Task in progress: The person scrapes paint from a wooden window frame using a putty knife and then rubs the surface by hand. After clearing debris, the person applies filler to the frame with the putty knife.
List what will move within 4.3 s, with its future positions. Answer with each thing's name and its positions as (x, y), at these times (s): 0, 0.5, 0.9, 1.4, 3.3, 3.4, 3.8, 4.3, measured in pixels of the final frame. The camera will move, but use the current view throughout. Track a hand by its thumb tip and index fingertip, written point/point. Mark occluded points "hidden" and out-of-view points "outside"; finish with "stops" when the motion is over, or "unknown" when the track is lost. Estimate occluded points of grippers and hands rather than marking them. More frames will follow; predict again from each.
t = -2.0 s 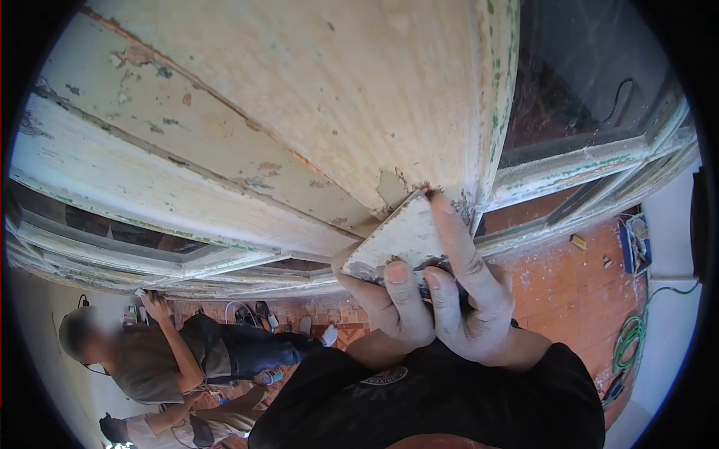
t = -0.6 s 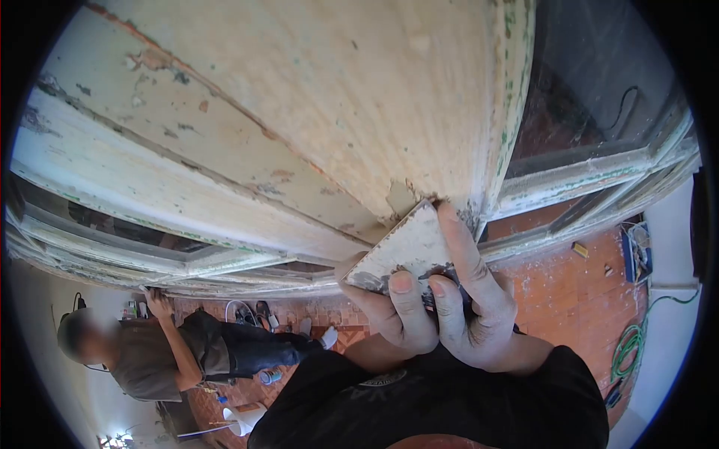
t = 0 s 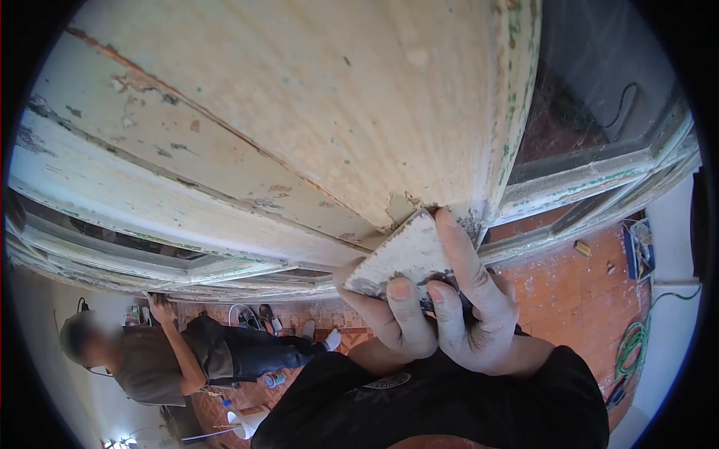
paint-stained metal putty knife: (409, 264) (409, 269) (400, 261) (399, 260) (403, 274) (404, 269) (390, 264) (390, 259)
left hand: (429, 274)/(393, 278) (426, 292)/(379, 284) (430, 279)/(389, 282) (400, 285)/(355, 265) (432, 273)/(412, 299) (421, 273)/(388, 278) (384, 296)/(347, 267) (422, 282)/(377, 279)
right hand: (416, 301)/(437, 228) (416, 305)/(446, 235) (422, 300)/(439, 230) (429, 296)/(442, 228) (429, 306)/(440, 231) (425, 299)/(430, 223) stops

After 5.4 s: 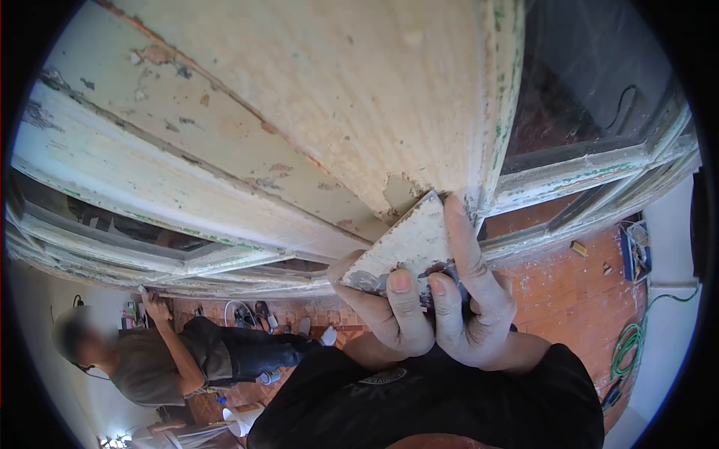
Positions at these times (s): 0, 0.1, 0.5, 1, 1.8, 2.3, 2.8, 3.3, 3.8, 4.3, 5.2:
paint-stained metal putty knife: (412, 253) (403, 246) (409, 255) (406, 246) (405, 245) (411, 246) (406, 250) (407, 251) (504, 276) (638, 254) (676, 171)
left hand: (401, 281)/(349, 241) (375, 277)/(334, 243) (420, 270)/(359, 270) (401, 278)/(359, 245) (431, 268)/(385, 264) (434, 274)/(395, 264) (416, 280)/(373, 256) (397, 272)/(345, 239) (437, 311)/(425, 267) (428, 211)/(390, 211) (395, 201)/(382, 210)
right hand: (424, 285)/(455, 209) (428, 287)/(449, 212) (435, 282)/(454, 207) (432, 295)/(453, 218) (422, 290)/(446, 245) (438, 288)/(465, 205) (425, 295)/(436, 211) (395, 281)/(430, 245) (522, 299)/(541, 244) (635, 279)/(648, 254) (674, 187)/(675, 173)

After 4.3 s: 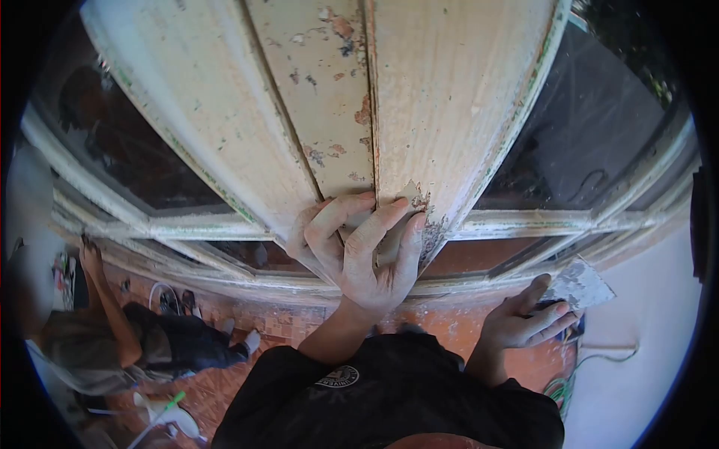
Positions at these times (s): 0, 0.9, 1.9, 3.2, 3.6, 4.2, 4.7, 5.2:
paint-stained metal putty knife: (571, 290) (617, 235) (616, 236) (616, 236) (616, 236) (411, 273) (411, 264) (420, 265)
left hand: (419, 216)/(398, 207) (400, 202)/(390, 205) (434, 262)/(380, 235) unknown
right hand: (567, 307)/(580, 292) (613, 247)/(616, 238) (610, 244)/(618, 240) (611, 247)/(620, 241) (612, 245)/(619, 238) (434, 279)/(429, 267) (439, 273)/(435, 267) (446, 275)/(444, 261)

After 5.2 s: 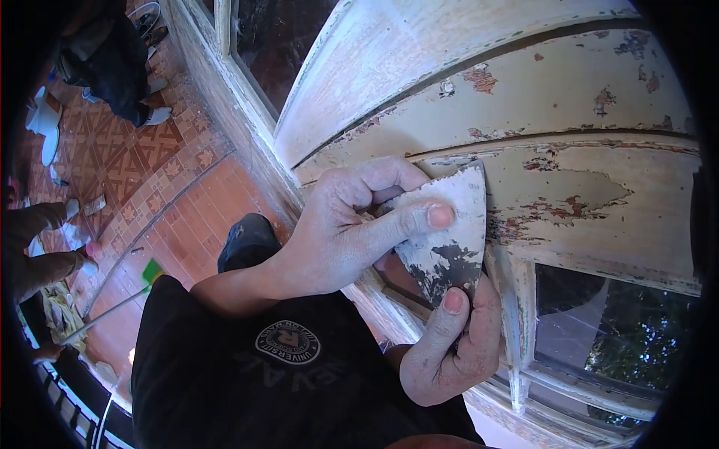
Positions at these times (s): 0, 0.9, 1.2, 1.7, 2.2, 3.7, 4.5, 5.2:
paint-stained metal putty knife: (444, 241) (446, 236) (443, 224) (445, 238) (449, 233) (448, 237) (439, 234) (446, 229)
left hand: (445, 216)/(442, 211) (444, 208)/(440, 211) (444, 204)/(443, 204) (445, 210)/(440, 213) (447, 198)/(447, 202) (447, 204)/(445, 210) (431, 203)/(433, 217) (444, 193)/(434, 219)
right hand: (455, 287)/(461, 267) (445, 285)/(456, 270) (446, 276)/(460, 255) (443, 281)/(457, 269) (445, 283)/(457, 268) (441, 285)/(456, 264) (444, 283)/(452, 267) (449, 279)/(459, 261)

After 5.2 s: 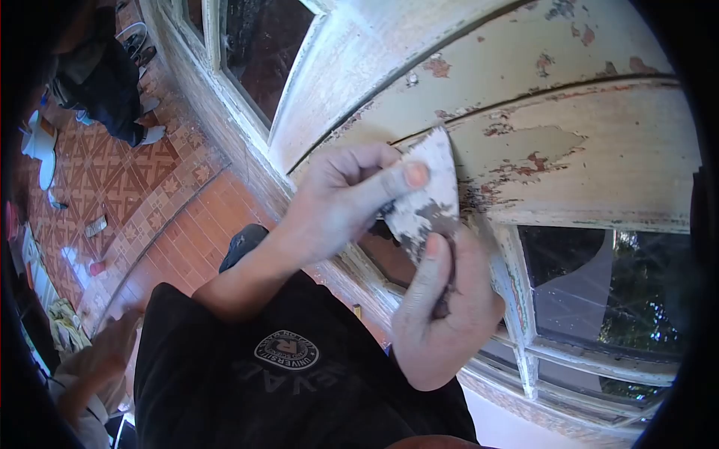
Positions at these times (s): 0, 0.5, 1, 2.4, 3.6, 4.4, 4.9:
paint-stained metal putty knife: (427, 202) (428, 198) (421, 215) (524, 343) (508, 356) (489, 348) (488, 326)
left hand: (421, 170)/(416, 196) (425, 173)/(412, 207) (426, 174)/(419, 207) (599, 241)/(640, 123) (568, 235)/(649, 248) (514, 231)/(566, 149) (458, 189)/(487, 99)
right hand: (435, 248)/(442, 230) (436, 245)/(443, 231) (427, 255)/(439, 237) (504, 367)/(522, 350) (499, 376)/(517, 349) (482, 360)/(492, 361) (466, 332)/(494, 324)

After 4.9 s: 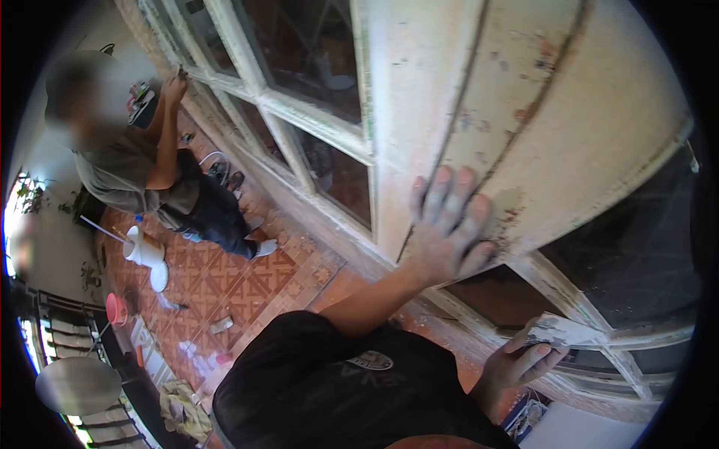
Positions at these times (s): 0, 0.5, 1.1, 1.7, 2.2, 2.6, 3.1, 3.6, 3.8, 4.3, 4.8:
paint-stained metal putty knife: (555, 335) (499, 291) (462, 257) (469, 262) (469, 261) (472, 260) (481, 264) (480, 261) (477, 257) stops
left hand: (487, 247)/(477, 188) (462, 251)/(481, 224) (468, 260)/(489, 253) (481, 267)/(497, 256) (480, 266)/(497, 263) (480, 266)/(498, 258) (482, 264)/(505, 257) (487, 270)/(510, 262) (482, 268)/(506, 259) (473, 272)/(496, 262) (488, 269)/(506, 266)
right hand: (538, 345)/(560, 332) (490, 309)/(508, 290) (463, 284)/(474, 261) (470, 285)/(491, 266) (466, 285)/(481, 268) (469, 284)/(479, 269) (480, 288)/(491, 275) (475, 287)/(475, 276) (472, 285)/(472, 277) (469, 285)/(467, 276) (469, 284)/(473, 265)

